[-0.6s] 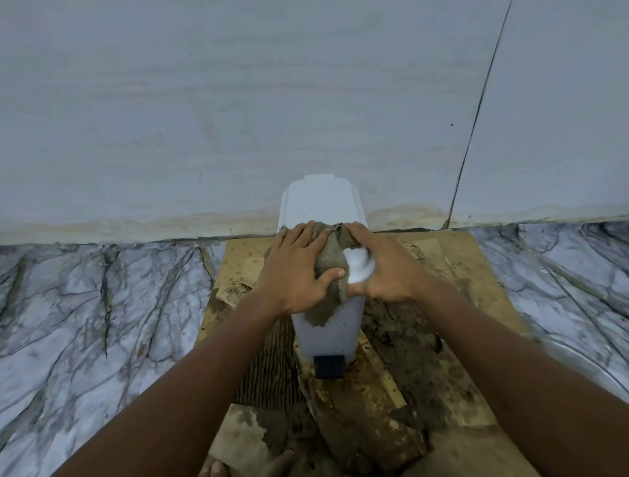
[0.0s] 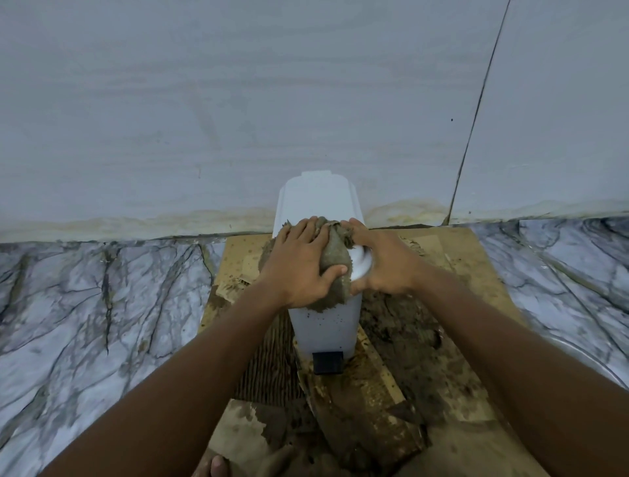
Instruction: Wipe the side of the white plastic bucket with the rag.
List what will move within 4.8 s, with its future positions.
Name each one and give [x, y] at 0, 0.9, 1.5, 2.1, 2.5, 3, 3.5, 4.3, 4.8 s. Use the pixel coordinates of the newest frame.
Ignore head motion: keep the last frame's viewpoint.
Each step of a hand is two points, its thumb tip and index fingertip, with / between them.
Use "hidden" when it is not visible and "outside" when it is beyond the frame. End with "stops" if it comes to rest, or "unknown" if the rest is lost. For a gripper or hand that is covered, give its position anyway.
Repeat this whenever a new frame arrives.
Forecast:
white plastic pedal bin: [322, 272] [317, 268] [310, 250] [316, 232] [316, 224] stops
dirty grey-brown rag: [326, 262] [305, 257] [298, 228] [308, 206] [319, 211] [304, 197] [330, 213] [326, 251] [312, 226]
left hand: [342, 265]/[325, 221] [319, 261]/[312, 216] [320, 225]/[301, 186] [321, 217]/[301, 184] [345, 208]/[329, 175] [294, 171]/[292, 178] [355, 224]/[357, 190] [349, 275]/[355, 249] [308, 234]/[299, 204]
right hand: [339, 293]/[337, 228] [337, 282]/[334, 213] [322, 235]/[321, 178] [328, 174]/[320, 152] [329, 159]/[321, 144] [331, 159]/[325, 145] stops

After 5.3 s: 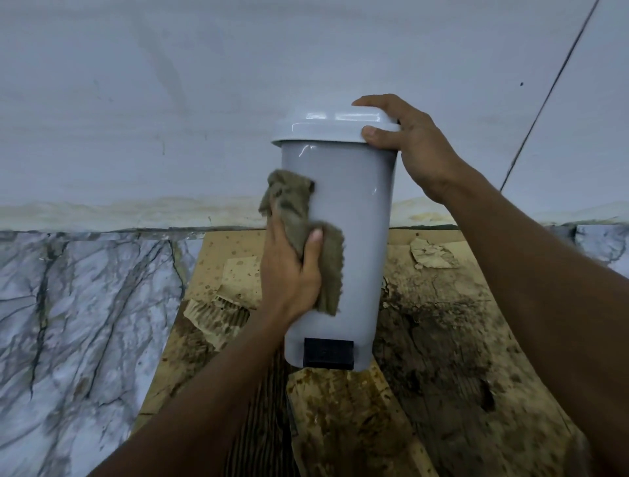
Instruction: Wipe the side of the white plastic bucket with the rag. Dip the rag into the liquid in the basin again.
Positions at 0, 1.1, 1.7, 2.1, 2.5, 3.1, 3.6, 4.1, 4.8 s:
white plastic pedal bin: [335, 238] [328, 237] [331, 244] [334, 264] [329, 286] [323, 312] stops
dirty grey-brown rag: [305, 234] [337, 278] [314, 236] [286, 211] [319, 217] [328, 309] [322, 321] [486, 335] outside
left hand: [317, 226]/[290, 207] [356, 309]/[372, 266] [326, 242]/[287, 204] [282, 189]/[262, 181] [330, 172]/[327, 158] [362, 265]/[341, 212] [300, 305]/[307, 281] [432, 292]/[432, 264] [599, 428]/[594, 401]
right hand: [363, 131]/[353, 106] [360, 133]/[352, 108] [363, 138]/[355, 110] [361, 175]/[355, 141] [351, 257]/[403, 150] [369, 314]/[379, 246] [375, 307]/[363, 284] [592, 294]/[589, 271] outside

